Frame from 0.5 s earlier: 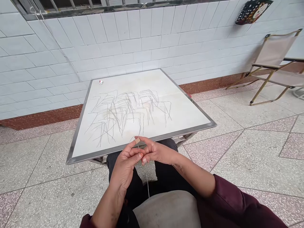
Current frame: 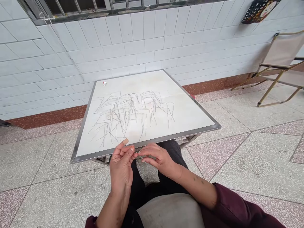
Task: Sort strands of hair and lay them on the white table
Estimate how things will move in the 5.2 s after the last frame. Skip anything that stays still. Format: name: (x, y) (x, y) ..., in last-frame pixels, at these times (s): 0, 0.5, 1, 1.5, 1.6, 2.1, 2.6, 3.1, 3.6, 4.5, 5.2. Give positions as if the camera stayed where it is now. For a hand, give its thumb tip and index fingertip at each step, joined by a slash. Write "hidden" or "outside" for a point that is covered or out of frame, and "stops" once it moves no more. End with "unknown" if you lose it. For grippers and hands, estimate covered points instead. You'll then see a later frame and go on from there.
thin strand of hair: (139, 154) (143, 154) (143, 157) (144, 156) (144, 156) (147, 153) (149, 153) (143, 150) (144, 155) stops
left hand: (134, 147)/(127, 140) (137, 149)/(132, 141) (139, 149)/(134, 141) (143, 151)/(139, 142) (144, 151)/(140, 143) (143, 150)/(138, 138) (145, 154)/(139, 138) (148, 157)/(148, 148) (153, 163)/(156, 163) (148, 155)/(153, 159) (136, 150)/(140, 146)
right hand: (142, 161)/(138, 157) (147, 154)/(144, 155) (146, 156)/(143, 158) (145, 157)/(145, 159) (146, 157)/(145, 160) (149, 149)/(148, 149) (152, 147)/(151, 149) (154, 148)/(152, 144) (150, 158)/(143, 155) (148, 154)/(151, 156) (148, 159)/(151, 160)

